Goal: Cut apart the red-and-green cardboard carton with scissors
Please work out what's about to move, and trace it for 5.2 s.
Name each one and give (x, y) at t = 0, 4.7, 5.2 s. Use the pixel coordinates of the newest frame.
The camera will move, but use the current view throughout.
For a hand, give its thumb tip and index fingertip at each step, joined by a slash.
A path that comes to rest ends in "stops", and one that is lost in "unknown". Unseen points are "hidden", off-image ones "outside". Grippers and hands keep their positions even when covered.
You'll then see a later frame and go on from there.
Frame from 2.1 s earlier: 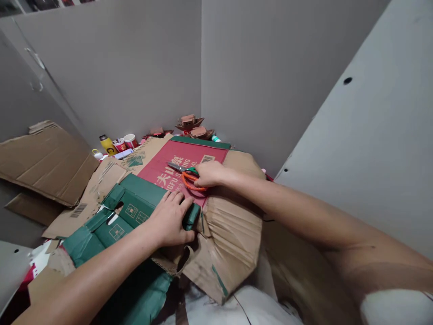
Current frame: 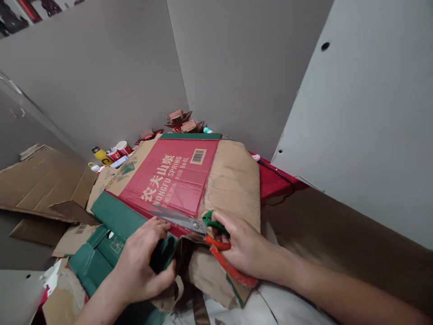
scissors with green and orange handles: (208, 235) hidden (200, 171)
red-and-green cardboard carton: (149, 215) (128, 220) (135, 216)
left hand: (169, 256)/(171, 239) (150, 266)/(158, 242) (150, 260)/(157, 235)

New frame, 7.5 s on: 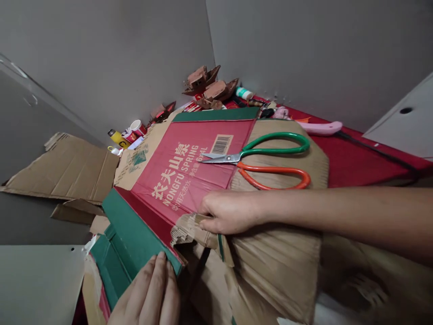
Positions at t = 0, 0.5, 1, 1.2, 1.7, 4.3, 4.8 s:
red-and-green cardboard carton: (162, 218) (157, 213) (155, 217) (157, 216) (152, 217) hidden (170, 209)
right hand: (206, 225)/(210, 226) (176, 237)/(177, 233) (178, 232)/(181, 232) (178, 235)/(182, 233) (174, 232)/(174, 232) unknown

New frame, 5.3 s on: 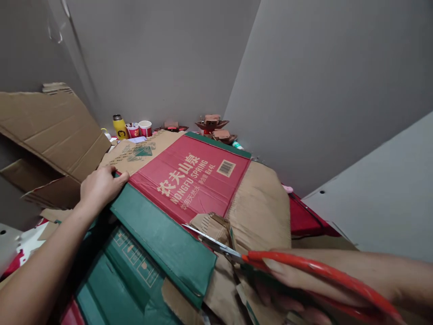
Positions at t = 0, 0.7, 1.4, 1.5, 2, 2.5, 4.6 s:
scissors with green and orange handles: hidden (273, 267) (242, 249) (239, 247) (226, 236) (210, 226) (185, 206)
red-and-green cardboard carton: (166, 212) (161, 210) (159, 209) (160, 208) (158, 206) (157, 209) (154, 209)
left hand: (126, 173)/(118, 178) (122, 170)/(115, 171) (119, 167)/(114, 170) (118, 167)/(115, 171) (110, 165)/(114, 173) (111, 166)/(114, 175) (116, 170)/(115, 178)

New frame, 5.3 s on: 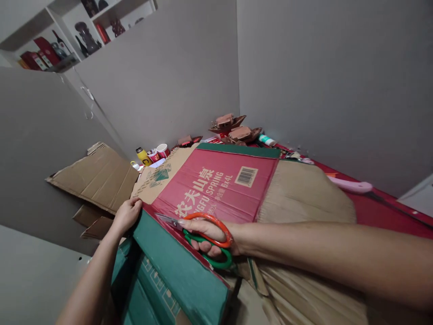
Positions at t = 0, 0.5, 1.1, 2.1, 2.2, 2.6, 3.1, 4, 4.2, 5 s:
scissors with green and orange handles: (196, 235) (193, 229) (203, 228) (190, 224) (189, 224) (185, 222) (189, 221) (171, 221) (171, 219) (164, 212)
red-and-green cardboard carton: (177, 237) (175, 236) (173, 240) (174, 231) (176, 232) (175, 231) (177, 234) (175, 234) (177, 233) (176, 227)
left hand: (143, 202)/(144, 208) (140, 198)/(139, 201) (138, 198)/(138, 202) (134, 195)/(137, 203) (135, 196)/(137, 204) (135, 197)/(139, 205) (135, 200)/(137, 205) (124, 201)/(129, 199) (125, 205)/(126, 198) (125, 204)/(128, 200)
right hand: (180, 219)/(188, 237) (179, 208)/(187, 248) (182, 208)/(202, 253) unknown

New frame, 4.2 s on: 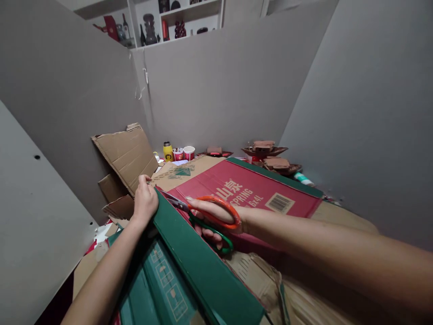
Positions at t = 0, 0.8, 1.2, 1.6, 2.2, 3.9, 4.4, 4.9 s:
scissors with green and orange handles: (201, 217) (191, 208) (185, 203) (207, 196) (232, 203) (240, 213) stops
red-and-green cardboard carton: (193, 233) (193, 227) (192, 230) (187, 236) (188, 253) (203, 264) (199, 269) (200, 246)
left hand: (148, 186)/(151, 180) (148, 185)/(152, 182) (149, 185)/(152, 182) (138, 184)/(141, 187) (132, 185)/(131, 195) (121, 227)/(120, 210) (128, 205)/(129, 191) (160, 225)/(149, 199)
right hand: (186, 200)/(197, 232) (176, 199)/(185, 217) (172, 194)/(181, 214) (193, 190)/(208, 206) (226, 211)/(228, 204) unknown

